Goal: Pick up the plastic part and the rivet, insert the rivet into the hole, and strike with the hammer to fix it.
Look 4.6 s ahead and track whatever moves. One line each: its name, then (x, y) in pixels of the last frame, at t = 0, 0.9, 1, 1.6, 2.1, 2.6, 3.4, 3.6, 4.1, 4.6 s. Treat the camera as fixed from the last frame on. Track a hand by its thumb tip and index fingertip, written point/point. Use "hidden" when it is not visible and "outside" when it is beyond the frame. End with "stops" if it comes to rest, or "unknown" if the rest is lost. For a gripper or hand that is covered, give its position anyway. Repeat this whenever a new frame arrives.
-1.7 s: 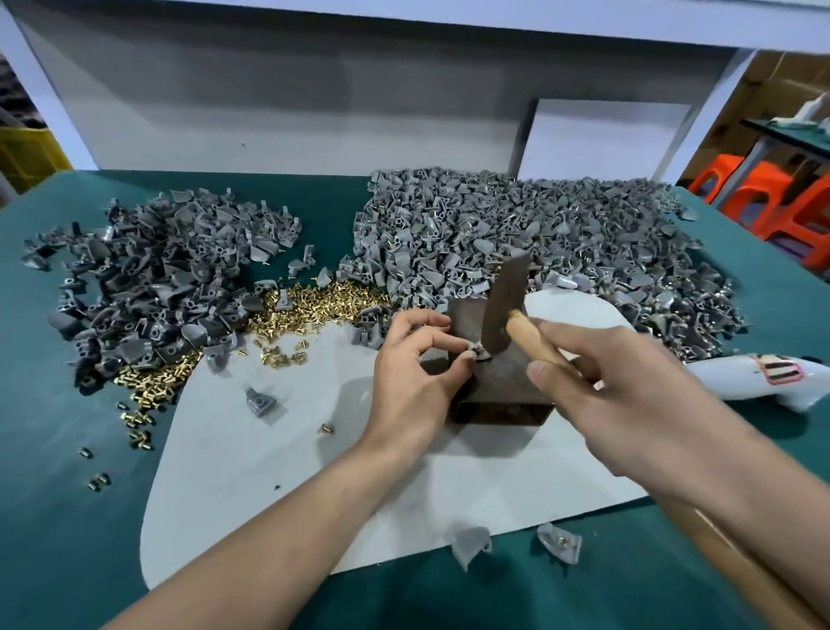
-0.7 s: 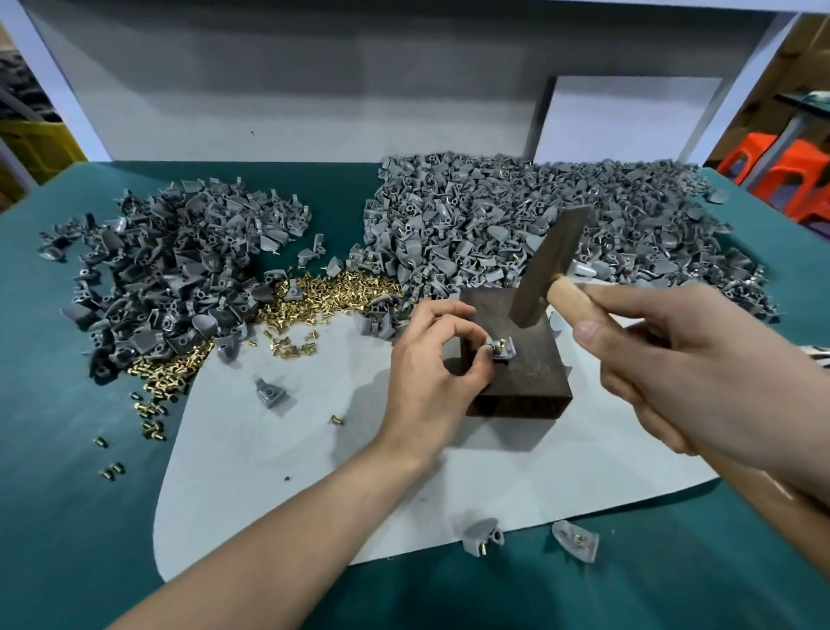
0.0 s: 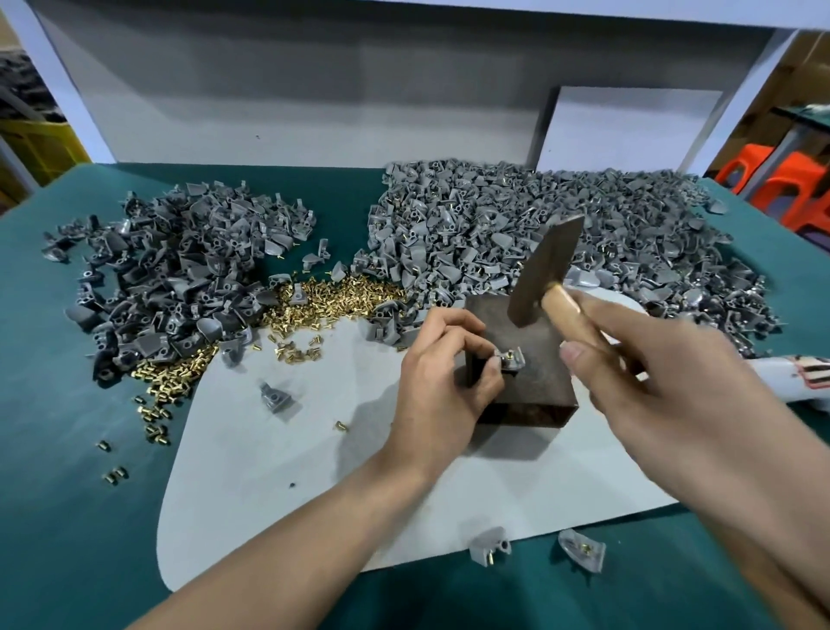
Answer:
wooden-handled hammer: (622, 383) (625, 423) (629, 426) (633, 423) (650, 416) (638, 438) (643, 429) (679, 415) (616, 431) (592, 419)
small gray plastic part: (511, 360) (509, 359) (496, 346) (547, 318) (497, 334) (501, 342) (499, 351) (499, 349) (501, 346) (485, 335)
small brass rivet: (507, 356) (505, 355) (492, 344) (542, 308) hidden hidden (517, 347) (517, 347) hidden hidden
left hand: (486, 360)/(484, 357) (491, 358)/(494, 357) (480, 349)/(484, 354) (535, 320)/(533, 331) (500, 340)/(504, 341) (497, 340)/(504, 340) (494, 342)/(504, 339) (495, 347)/(506, 339) (488, 349)/(494, 340) (468, 341)/(476, 328)
right hand: (552, 351)/(546, 363) (572, 346)/(552, 366) (581, 349)/(569, 365) (597, 345)/(589, 377) (612, 352)/(597, 358) (569, 361)/(543, 357) (568, 341)/(552, 348) (603, 329)/(585, 306) (570, 364)/(583, 331) (496, 346)/(493, 337)

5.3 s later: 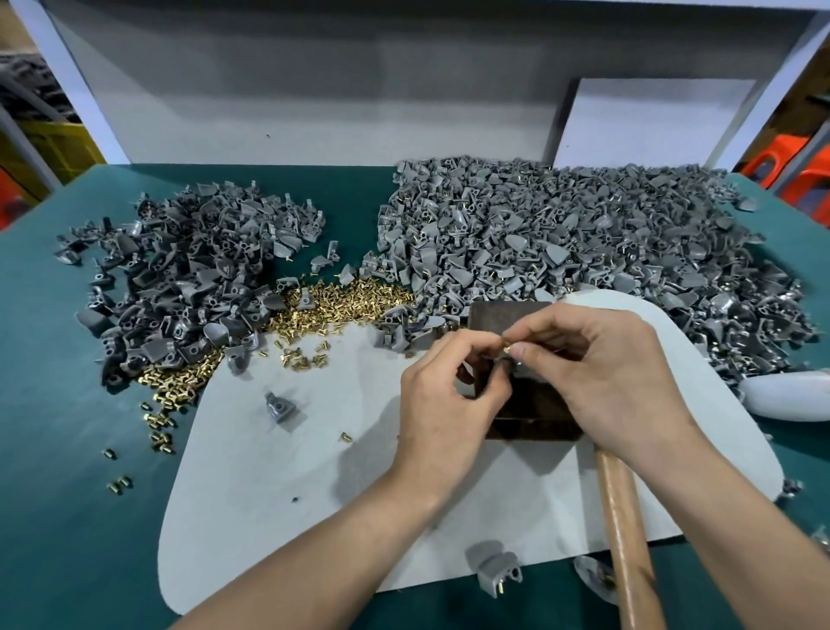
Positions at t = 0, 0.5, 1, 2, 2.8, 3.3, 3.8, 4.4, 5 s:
small gray plastic part: (507, 360) (500, 360) (511, 364) (510, 354) (507, 350) (505, 345) stops
left hand: (506, 364)/(512, 347) (501, 361)/(506, 355) (498, 356)/(507, 339) (511, 357)/(514, 332) (494, 350)/(502, 335) (506, 358)/(505, 327) (500, 351)/(498, 317) (496, 345)/(501, 327) (495, 345)/(503, 329)
right hand: (506, 350)/(499, 343) (501, 350)/(503, 344) (508, 346)/(507, 352) (512, 349)/(513, 351) (515, 329)/(511, 332) (511, 337)/(509, 341) stops

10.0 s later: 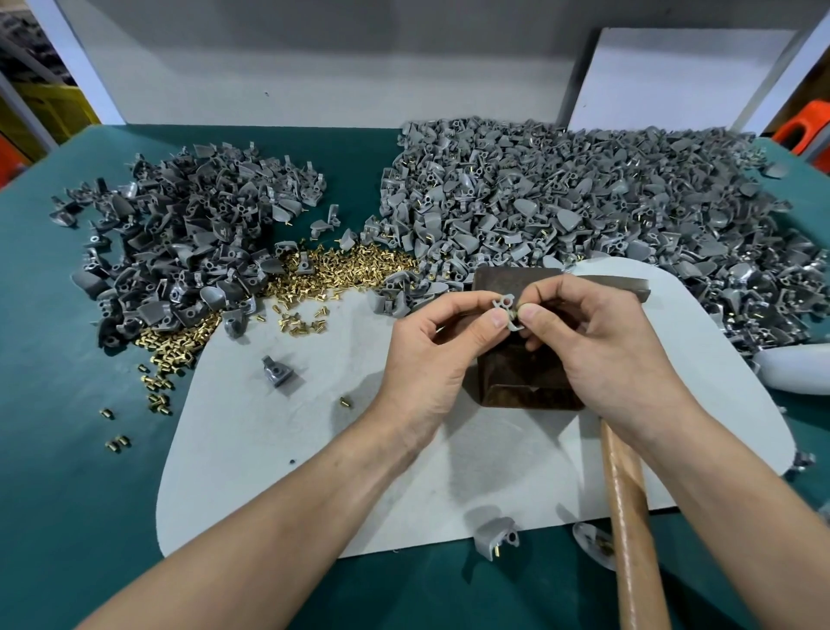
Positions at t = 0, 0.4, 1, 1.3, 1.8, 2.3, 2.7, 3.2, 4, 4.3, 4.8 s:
wooden-handled hammer: (616, 408) (616, 408) (616, 408) (616, 408) (616, 408) (616, 408) (616, 421) (798, 351) (743, 394) (721, 399) (711, 397)
small gray plastic part: (507, 312) (507, 311) (509, 312) (509, 312) (509, 310) (512, 311) (534, 333) (529, 342) (522, 334) stops
small brass rivet: (512, 314) (513, 314) (514, 314) (514, 314) (518, 310) (517, 307) (532, 329) (528, 337) (519, 329) stops
left hand: (513, 316)/(513, 297) (509, 317)/(513, 299) (510, 318)/(513, 300) (510, 319)/(514, 299) (514, 316)/(511, 302) (510, 318)/(508, 305) (520, 338)/(516, 332) (518, 343)/(514, 341) (509, 337)/(509, 333) stops
right hand: (510, 307)/(510, 313) (510, 307)/(510, 313) (513, 307)/(512, 313) (513, 308)/(511, 312) (528, 293)/(516, 298) (542, 286)/(535, 284) (594, 400)/(614, 414) (756, 294)/(695, 272) (679, 367)/(649, 324) (658, 389)/(677, 387) (625, 358)/(595, 274)

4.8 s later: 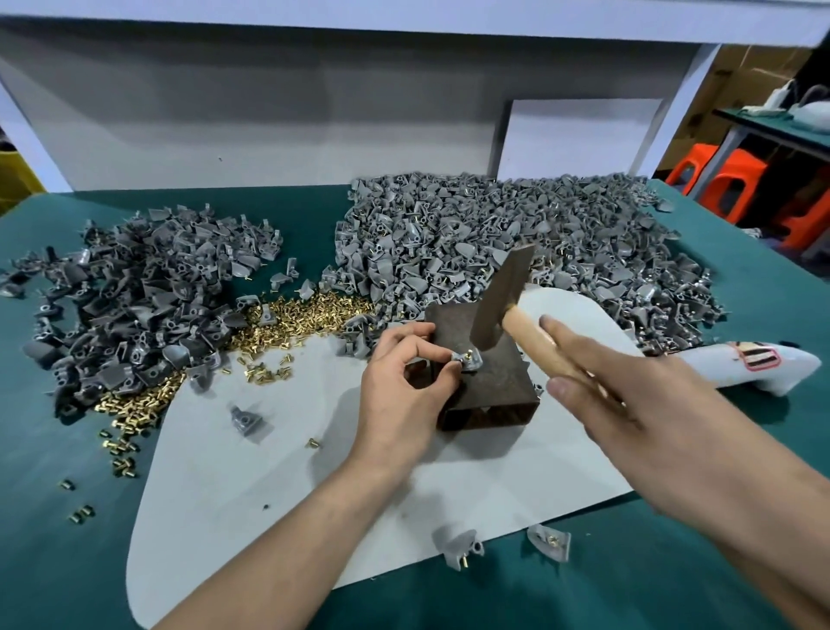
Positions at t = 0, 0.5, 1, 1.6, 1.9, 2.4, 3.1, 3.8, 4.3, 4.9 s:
wooden-handled hammer: (590, 392) (598, 366) (616, 353) (616, 399) (616, 400) (634, 380) (585, 351) (547, 399) (556, 394) (610, 393)
small gray plastic part: (468, 359) (467, 358) (467, 357) (532, 302) (552, 308) (468, 351) (465, 351) (461, 356) (465, 353) (503, 328)
small brass rivet: (467, 356) (465, 355) (466, 354) (528, 293) (551, 297) (467, 349) (465, 349) (465, 349) (465, 349) (502, 319)
left hand: (456, 365)/(456, 362) (453, 361)/(457, 365) (457, 361)/(458, 363) (524, 312)/(529, 308) (546, 316)/(550, 318) (454, 354)/(455, 353) (454, 354)/(450, 353) (454, 352)/(450, 355) (453, 353)/(452, 355) (497, 325)/(492, 333)
right hand: (543, 372)/(515, 306) (546, 359)/(506, 294) (561, 328)/(528, 288) (581, 346)/(558, 344) (576, 349)/(553, 341) (577, 360)/(548, 317) (538, 345)/(507, 296) (522, 388)/(497, 306) (529, 401)/(501, 320) (580, 340)/(560, 333)

